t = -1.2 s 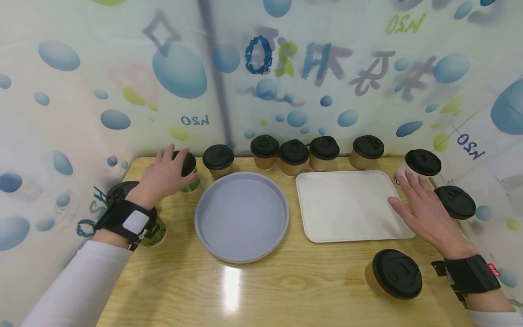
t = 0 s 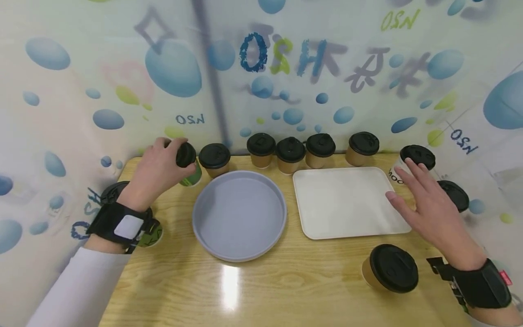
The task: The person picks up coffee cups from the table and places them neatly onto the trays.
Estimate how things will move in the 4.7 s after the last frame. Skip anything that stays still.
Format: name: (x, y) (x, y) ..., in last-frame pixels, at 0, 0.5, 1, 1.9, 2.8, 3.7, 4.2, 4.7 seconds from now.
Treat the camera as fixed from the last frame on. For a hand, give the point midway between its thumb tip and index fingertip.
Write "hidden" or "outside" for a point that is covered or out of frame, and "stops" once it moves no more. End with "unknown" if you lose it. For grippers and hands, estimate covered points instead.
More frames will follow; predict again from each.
green paper cup with black lid: (187, 163) (201, 168) (204, 168) (220, 171) (241, 171) (234, 169) stops
left hand: (186, 153) (200, 157) (203, 158) (221, 162) (244, 162) (230, 169) (228, 172) (217, 174)
right hand: (389, 182) (340, 216) (283, 210) (279, 203) (279, 203) (279, 203) (280, 206) (279, 202)

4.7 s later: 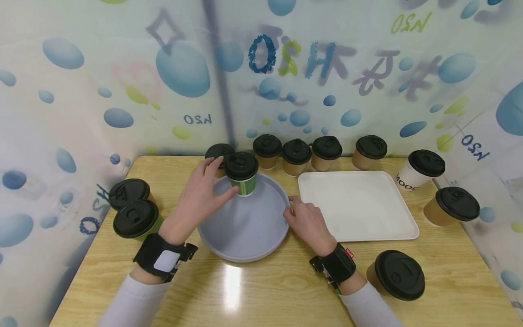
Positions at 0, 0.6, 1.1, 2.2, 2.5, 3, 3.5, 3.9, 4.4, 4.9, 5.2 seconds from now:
green paper cup with black lid: (140, 221) (140, 221) (148, 219) (235, 199) (259, 193) (269, 189) (274, 184) (274, 183) (277, 183) (271, 186) (271, 186)
left hand: (223, 174) (159, 191) (144, 207) unknown

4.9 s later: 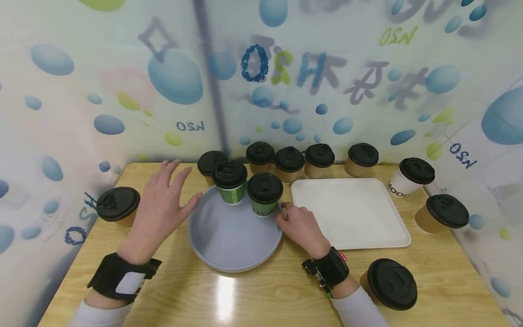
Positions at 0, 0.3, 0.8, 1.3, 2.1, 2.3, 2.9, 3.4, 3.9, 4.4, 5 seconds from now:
brown paper cup with black lid: (120, 206) (123, 207) (127, 207) (128, 207) (134, 201) (138, 200) (181, 206) (239, 223) (267, 222) (269, 223) (271, 225)
left hand: (189, 183) (146, 182) (120, 186) (122, 189) (129, 188) (135, 188) (180, 199) (244, 220) (270, 223) (270, 224) (272, 229)

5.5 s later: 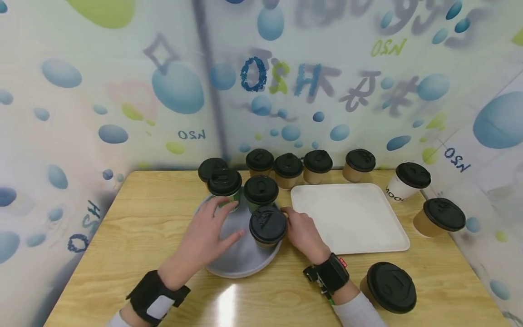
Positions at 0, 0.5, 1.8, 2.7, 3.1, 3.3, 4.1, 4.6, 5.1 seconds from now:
brown paper cup with black lid: (212, 171) (212, 171) (212, 171) (215, 165) (212, 163) (206, 164) (184, 154) (188, 158) (198, 169)
left hand: (235, 218) (193, 203) (197, 162) (222, 161) (217, 159) (210, 155) (180, 139) (184, 146) (195, 158)
right hand: (278, 214) (280, 219) (279, 219) (279, 220) (280, 220) (280, 220) (281, 230) (280, 230) (279, 221)

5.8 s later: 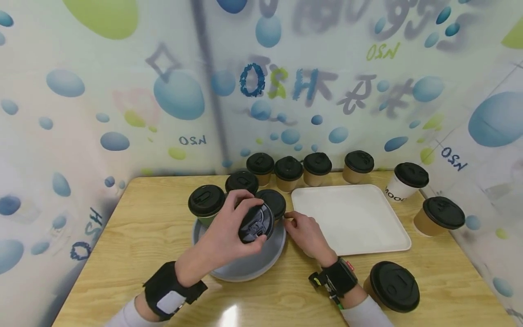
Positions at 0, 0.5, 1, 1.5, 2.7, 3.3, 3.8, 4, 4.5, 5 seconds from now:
brown paper cup with black lid: (256, 224) (268, 240) (270, 233) (268, 235) (270, 228) stops
left hand: (259, 219) (273, 239) (275, 236) (273, 240) (261, 242) (211, 215) (187, 206) (185, 207) (186, 208) (225, 213)

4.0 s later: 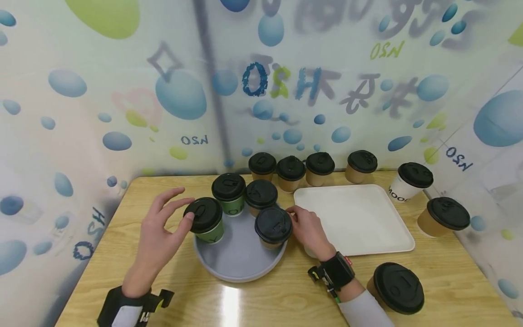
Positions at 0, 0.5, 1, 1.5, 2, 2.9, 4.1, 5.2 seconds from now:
brown paper cup with black lid: (262, 166) (262, 166) (262, 166) (262, 166) (262, 166) (262, 166) (267, 168) (257, 148)
left hand: (187, 207) (188, 208) (228, 214) (293, 221) (255, 181) (252, 157) (265, 165) (260, 140)
right hand: (282, 215) (285, 225) (285, 221) (284, 226) stops

